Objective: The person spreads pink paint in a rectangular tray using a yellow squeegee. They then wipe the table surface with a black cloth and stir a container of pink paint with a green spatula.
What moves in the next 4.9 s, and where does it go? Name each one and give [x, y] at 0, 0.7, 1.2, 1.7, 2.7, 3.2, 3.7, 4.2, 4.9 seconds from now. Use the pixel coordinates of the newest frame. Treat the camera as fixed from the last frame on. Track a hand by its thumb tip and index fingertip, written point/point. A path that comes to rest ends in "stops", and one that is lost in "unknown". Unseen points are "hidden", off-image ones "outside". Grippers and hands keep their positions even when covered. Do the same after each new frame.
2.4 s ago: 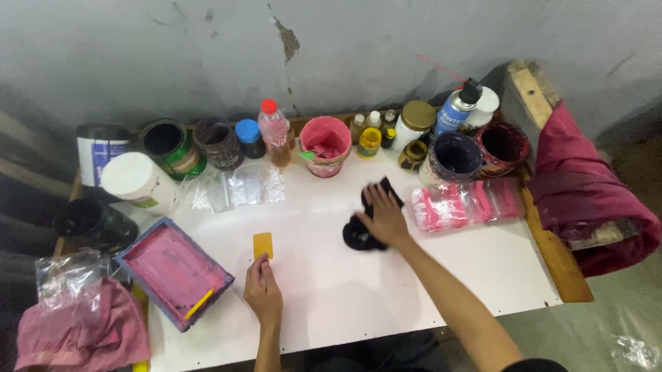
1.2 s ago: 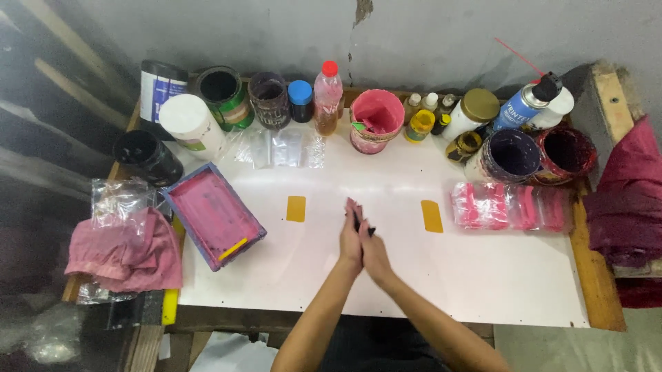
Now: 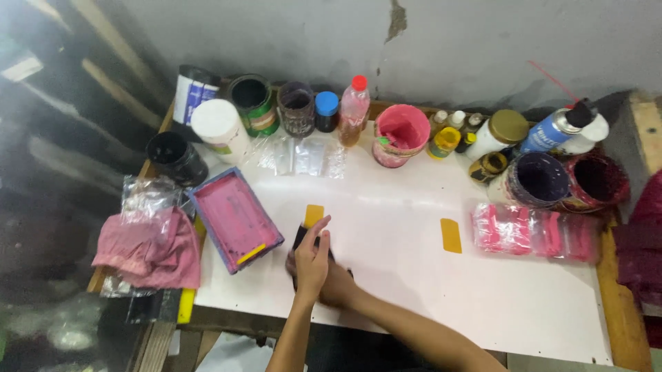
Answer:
black cloth: [308, 248] [427, 240] [431, 216] [395, 147] [384, 168] [398, 204] [416, 169] [449, 192] [457, 281]
pink paint container: [400, 134] [408, 133] [347, 186] [339, 209] [330, 206] [331, 205] [330, 205] [334, 204] [337, 205]
green-handled spatula: [386, 141] [392, 142] [323, 205] [314, 231] [306, 228] [307, 228] [307, 227] [313, 226] [315, 226]
left hand: [325, 233]/[328, 218] [432, 156]/[398, 124] [372, 202]/[353, 187] [363, 228]/[324, 199] [357, 223]/[317, 199] [358, 222]/[318, 199] [358, 218]/[320, 197] [365, 217]/[323, 194] [370, 217]/[328, 195]
right hand: [303, 279]/[296, 264] [403, 256]/[408, 232] [403, 222]/[424, 203] [380, 145]/[387, 130] [373, 177]/[367, 159] [377, 203]/[391, 186] [399, 172]/[406, 155] [435, 188]/[444, 174] [432, 289]/[443, 259]

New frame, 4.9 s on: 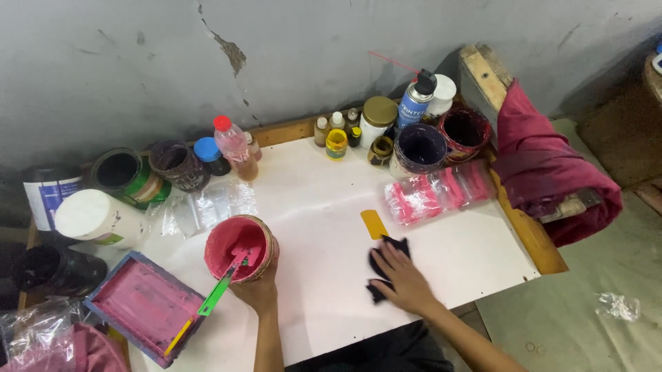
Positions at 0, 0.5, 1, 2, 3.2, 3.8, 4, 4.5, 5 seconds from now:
black cloth: [388, 265] [335, 244] [292, 171] [248, 252] [287, 169] [353, 184] [342, 209] [413, 258] [372, 278]
pink paint container: [241, 250] [238, 253] [244, 257] [285, 300] [261, 250] [266, 249] [268, 249] [269, 249] [265, 262]
green-handled spatula: [222, 283] [222, 287] [219, 293] [247, 338] [242, 274] [248, 274] [249, 274] [250, 274] [240, 293]
left hand: [277, 247]/[226, 245] [274, 254]/[221, 253] [266, 270]/[236, 249] [259, 314]/[296, 288] [288, 259]/[246, 243] [295, 260]/[250, 244] [297, 259]/[256, 243] [305, 258]/[257, 240] [302, 259]/[261, 252]
right hand: [370, 282]/[371, 249] [323, 273]/[314, 237] [273, 178]/[274, 160] [250, 282]/[240, 258] [276, 172]/[268, 159] [340, 186]/[344, 170] [326, 211]/[335, 191] [390, 264]/[392, 242] [359, 293]/[354, 269]

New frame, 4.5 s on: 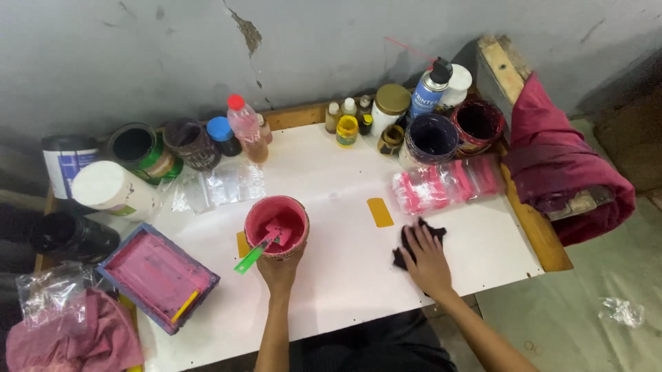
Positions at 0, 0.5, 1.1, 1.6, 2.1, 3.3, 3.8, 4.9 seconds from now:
black cloth: [418, 246] [378, 264] [377, 265] [393, 247] [332, 270] [285, 155] [349, 170] [343, 265]
pink paint container: [277, 227] [273, 239] [271, 235] [264, 237] [263, 236] [259, 238] [261, 233] [286, 228]
green-handled spatula: [258, 250] [248, 266] [246, 260] [237, 267] [238, 265] [238, 271] [242, 265] [265, 248]
left hand: [311, 238]/[265, 218] [309, 238]/[269, 228] [307, 240]/[258, 234] [300, 239]/[254, 235] [294, 243]/[261, 237] [293, 245]/[244, 237] [293, 241]/[252, 231] [315, 248]/[278, 226]
right hand: [395, 251]/[398, 229] [362, 277]/[359, 253] [352, 271]/[363, 245] [365, 255]/[372, 229] [324, 292]/[313, 268] [275, 163]/[271, 149] [337, 171]/[336, 155] [320, 277]/[324, 249]

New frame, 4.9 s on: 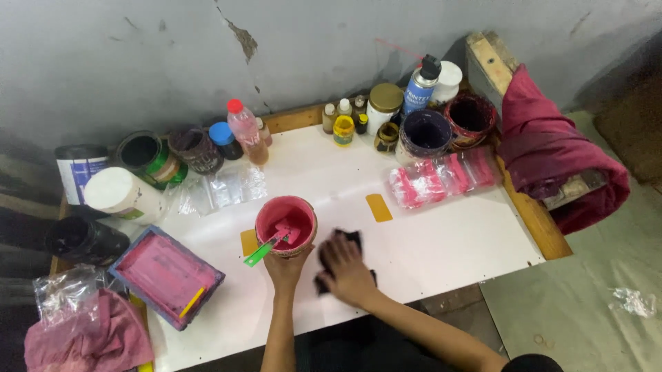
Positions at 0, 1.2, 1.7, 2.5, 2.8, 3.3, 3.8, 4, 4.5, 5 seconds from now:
black cloth: [342, 260] [432, 247] stops
pink paint container: [287, 226] [314, 234] [315, 236] [313, 236] [313, 235] [318, 238] stops
green-handled spatula: [267, 246] [320, 267] [347, 237] [323, 243] [320, 255] [334, 247] [339, 255] [344, 251] [351, 242] [350, 253]
left hand: [315, 244]/[279, 224] [322, 246]/[281, 227] [327, 243]/[288, 231] [335, 249]/[284, 229] [332, 250]/[280, 228] [334, 246]/[290, 230] [338, 248]/[295, 232] [336, 247]/[290, 231] [331, 243]/[290, 231] [332, 245]/[297, 232]
right hand: [321, 275]/[324, 247] [318, 318]/[309, 276] [350, 248]/[347, 231] [326, 260]/[324, 252] [331, 270]/[332, 267] [343, 263]/[340, 258] [341, 260]/[336, 255] [349, 249]/[343, 248] [363, 240]/[356, 241] [354, 259]/[349, 253]

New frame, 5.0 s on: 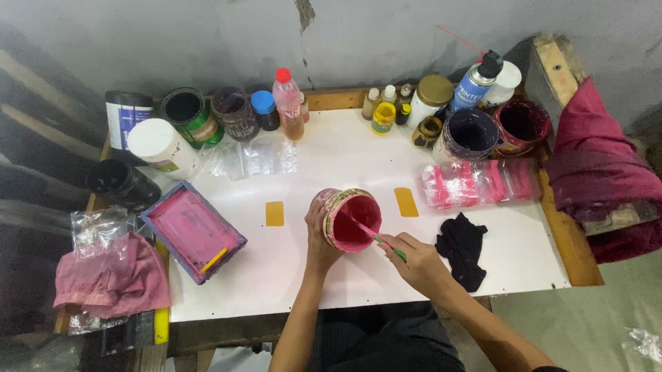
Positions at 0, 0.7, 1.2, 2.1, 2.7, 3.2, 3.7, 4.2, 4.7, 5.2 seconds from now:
green-handled spatula: [378, 239] [378, 243] [380, 243] [379, 243] [374, 245] [372, 222] [345, 215] [346, 244] [361, 242] [370, 234]
left hand: [357, 229]/[325, 209] [357, 229]/[326, 210] [355, 230]/[329, 211] [352, 232]/[330, 213] [354, 231]/[325, 208] [359, 227]/[318, 203] [365, 242]/[323, 209] [360, 237]/[319, 209] [361, 232]/[324, 209] [356, 232]/[328, 212]
right hand: [381, 246]/[377, 238] [391, 239]/[382, 241] [383, 245]/[380, 243] [386, 242]/[381, 245] [381, 242]/[374, 245] [379, 216]/[376, 217] [340, 213]/[342, 213] [352, 256]/[344, 244] [369, 259]/[366, 249] [374, 251]/[371, 238]

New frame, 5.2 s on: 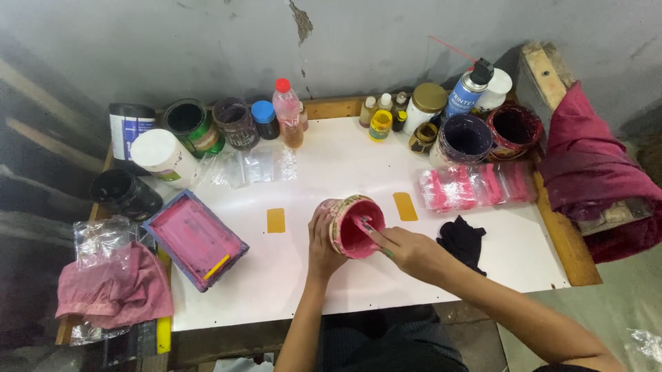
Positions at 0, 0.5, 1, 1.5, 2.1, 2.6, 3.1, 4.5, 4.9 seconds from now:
green-handled spatula: [372, 235] [372, 238] [383, 230] [380, 244] [345, 242] [351, 244] [352, 247] [377, 235] [372, 243]
left hand: [358, 234]/[330, 214] [359, 231]/[325, 211] [356, 225]/[321, 208] [363, 239]/[328, 214] [357, 233]/[319, 205] [364, 238]/[318, 209] [359, 235]/[321, 210] [350, 227]/[326, 211] [355, 234]/[329, 213]
right hand: [377, 251]/[373, 239] [380, 234]/[372, 240] [403, 230]/[390, 231] [383, 251]/[378, 247] [345, 251]/[339, 243] [353, 250]/[344, 240] [356, 257]/[350, 249] [380, 239]/[374, 232] [371, 249]/[366, 240]

